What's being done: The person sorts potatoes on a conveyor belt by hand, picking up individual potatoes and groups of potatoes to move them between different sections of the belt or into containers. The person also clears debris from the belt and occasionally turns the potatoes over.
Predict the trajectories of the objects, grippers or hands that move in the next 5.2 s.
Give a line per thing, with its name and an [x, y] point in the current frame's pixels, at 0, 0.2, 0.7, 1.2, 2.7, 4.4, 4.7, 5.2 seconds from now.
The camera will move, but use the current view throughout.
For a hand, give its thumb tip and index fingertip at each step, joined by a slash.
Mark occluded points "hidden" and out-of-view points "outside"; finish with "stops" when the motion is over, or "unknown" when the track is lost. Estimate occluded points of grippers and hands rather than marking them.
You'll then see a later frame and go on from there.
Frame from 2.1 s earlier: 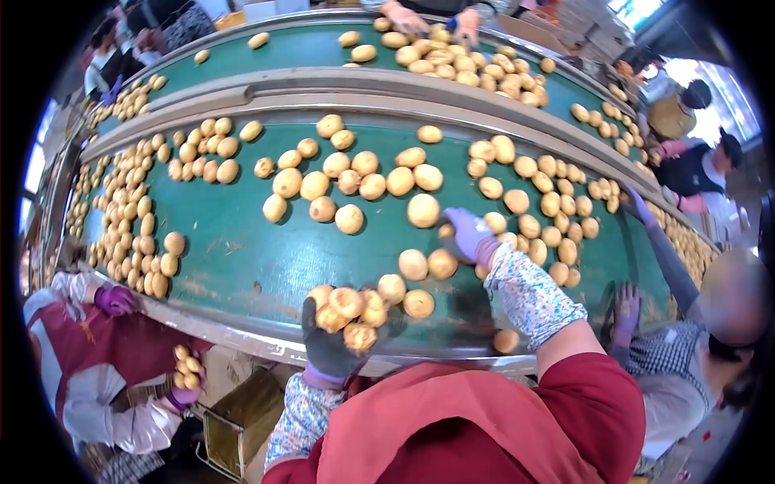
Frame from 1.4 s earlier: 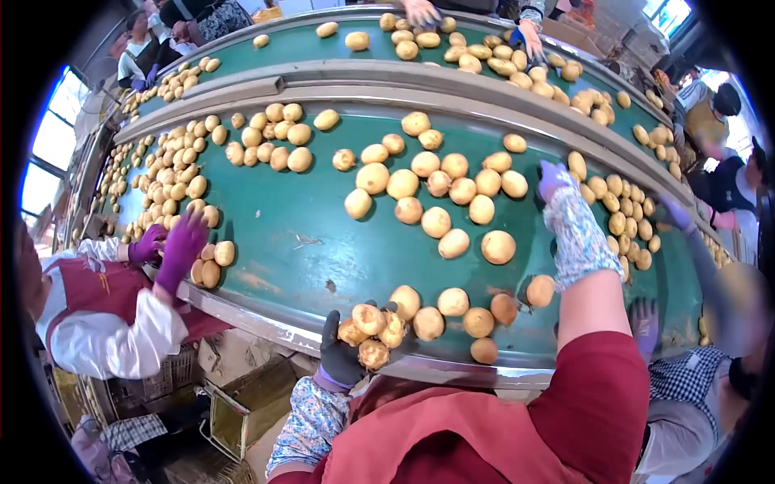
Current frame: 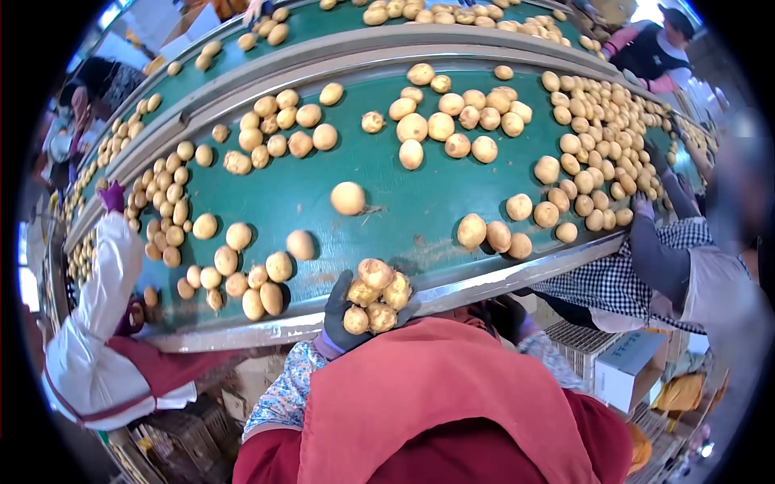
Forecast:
handful of blemished potatoes: [377, 296] [359, 287] [282, 275] [238, 283] [133, 319] hidden hidden hidden
heap of yellow potatoes: hidden hidden hidden hidden hidden [113, 257] [135, 279] [117, 278]
left hand: [344, 277]/[384, 284] [323, 262]/[369, 267] [253, 267]/[275, 260] [208, 277]/[241, 263] [121, 312]/[134, 298] [142, 377]/[142, 368] [101, 327]/[106, 323] [134, 336]/[140, 325]
right hand: [490, 301]/[484, 291] [464, 310]/[456, 296] [434, 69]/[442, 57] [318, 128]/[318, 107] [159, 217]/[171, 199] [127, 293]/[121, 275] [155, 298]/[158, 281] [173, 269]/[181, 258]

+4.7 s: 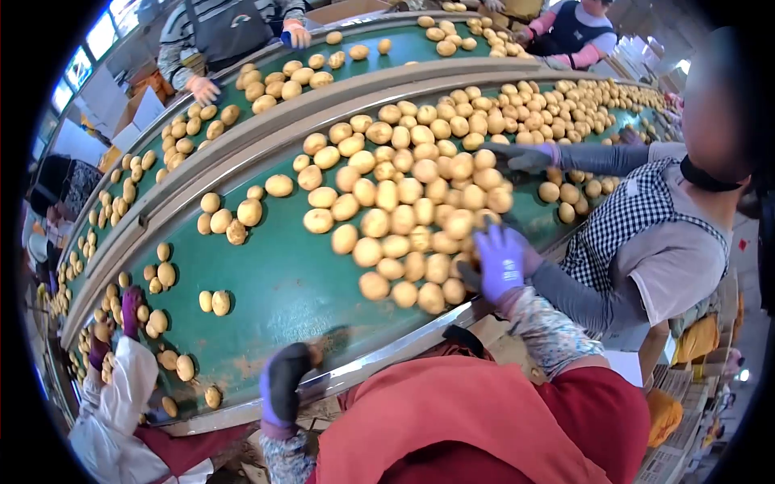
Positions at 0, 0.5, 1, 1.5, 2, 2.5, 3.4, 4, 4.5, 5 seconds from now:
handful of blemished potatoes: hidden hidden hidden hidden hidden hidden hidden [102, 395] [105, 428] [109, 432]
heap of yellow potatoes: [424, 248] [367, 259] [307, 270] [124, 301] [100, 322] hidden hidden hidden hidden hidden
left hand: [303, 364]/[311, 356] [457, 318]/[466, 296] [410, 334]/[419, 304] [180, 329]/[177, 323] [143, 340]/[129, 329] [181, 406]/[162, 384] [153, 385]/[152, 373] [102, 412]/[99, 390] [100, 429]/[103, 409] [111, 423]/[103, 406]
right hand: [465, 265]/[475, 238] [482, 228]/[491, 215] [330, 222]/[328, 198] [154, 294]/[142, 270] [390, 137]/[392, 121] [392, 155]/[391, 138] [170, 357]/[160, 341] [98, 405]/[96, 377] [174, 258]/[178, 234] [126, 338]/[135, 326]

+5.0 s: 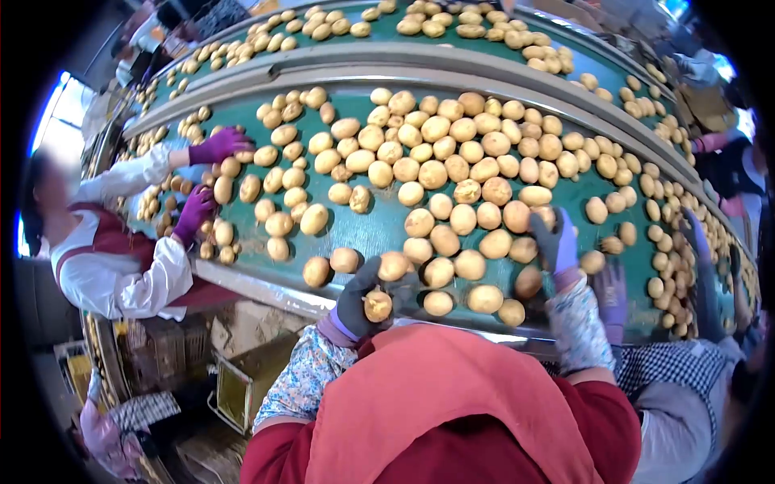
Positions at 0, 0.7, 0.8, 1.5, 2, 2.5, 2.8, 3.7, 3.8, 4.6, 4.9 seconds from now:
handful of blemished potatoes: [378, 305] [290, 257] [284, 264] [247, 241] [215, 226] [182, 226] [184, 258] [140, 291] [134, 306] hidden hidden
large tan potato: [544, 219] [426, 82] hidden hidden hidden hidden hidden hidden hidden hidden hidden
left hand: [400, 295]/[400, 264] [312, 251]/[307, 206] [274, 227]/[306, 212] [238, 235]/[268, 226] [208, 216]/[224, 210] [180, 219]/[184, 218] [179, 252]/[189, 243] [135, 297]/[142, 282] [132, 309]/[135, 300] [158, 273]/[161, 275] [147, 239]/[156, 239]
right hand: [531, 217]/[540, 211] [433, 69]/[423, 71] [355, 146]/[354, 134] [309, 188]/[313, 163] [262, 133]/[273, 131] [207, 199]/[211, 175] [193, 255]/[194, 229] [163, 245]/[174, 244] [150, 238]/[159, 237] [145, 238]/[148, 229] [227, 251]/[235, 239]

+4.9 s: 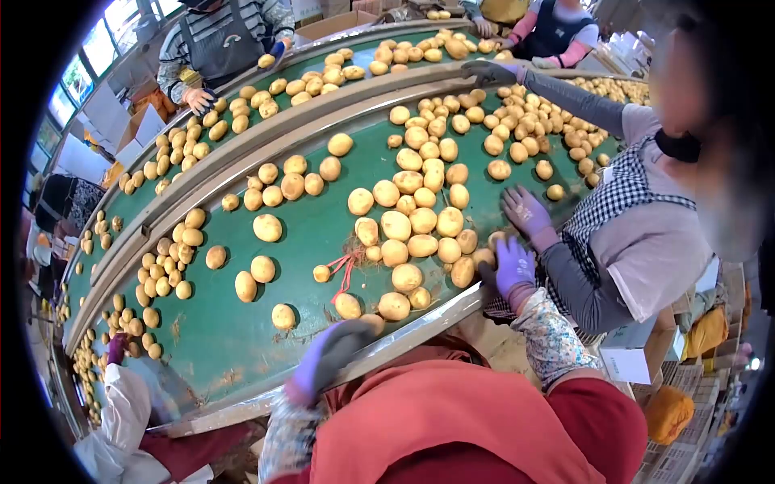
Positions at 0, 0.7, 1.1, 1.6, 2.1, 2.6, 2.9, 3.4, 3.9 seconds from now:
cluster of yellow potatoes: [418, 260] [253, 315] [134, 374] hidden hidden hidden hidden hidden hidden
oval tan potato: hidden hidden hidden [207, 219] [207, 219] [207, 219] [184, 239] hidden hidden
left hand: [354, 339]/[368, 329] [353, 296]/[355, 282] [160, 363]/[150, 357] [254, 329]/[257, 309] [167, 341]/[157, 323] [183, 379]/[185, 367] [149, 373]/[145, 357] [109, 360]/[101, 352] [148, 386]/[143, 368]
right hand: [488, 260]/[496, 236] [246, 296]/[246, 281] [373, 174]/[373, 157] [263, 152]/[269, 145] [203, 183]/[210, 176] [179, 187]/[185, 194] [163, 255]/[172, 239] [160, 306]/[167, 294] [132, 314]/[136, 304]

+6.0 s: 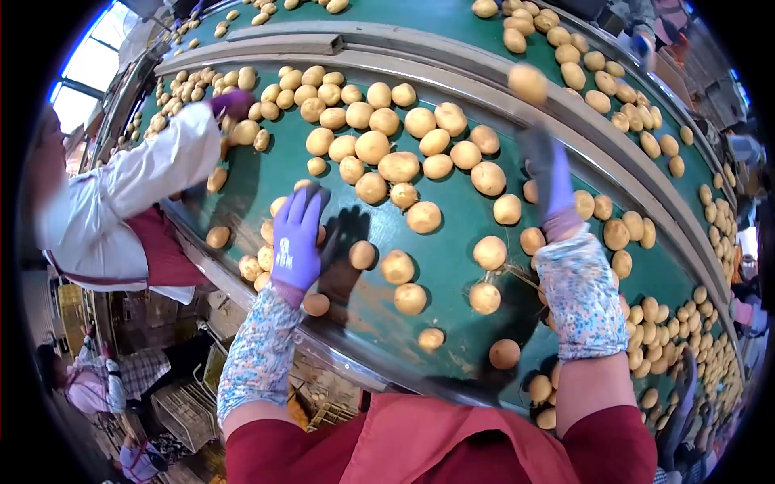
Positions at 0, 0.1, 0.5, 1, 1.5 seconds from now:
large yellow potato: [527, 82] [530, 37] hidden hidden hidden
large tan potato: [451, 119] [451, 119] [445, 112] [427, 138] hidden
left hand: [336, 227]/[328, 191] [356, 187]/[345, 149] [406, 182]/[402, 158] [333, 54]/[326, 48] [310, 129]/[314, 113]
right hand: [518, 153]/[506, 147] [481, 195]/[479, 177] [440, 113]/[447, 103] [429, 137]/[428, 125] [332, 233]/[324, 213]

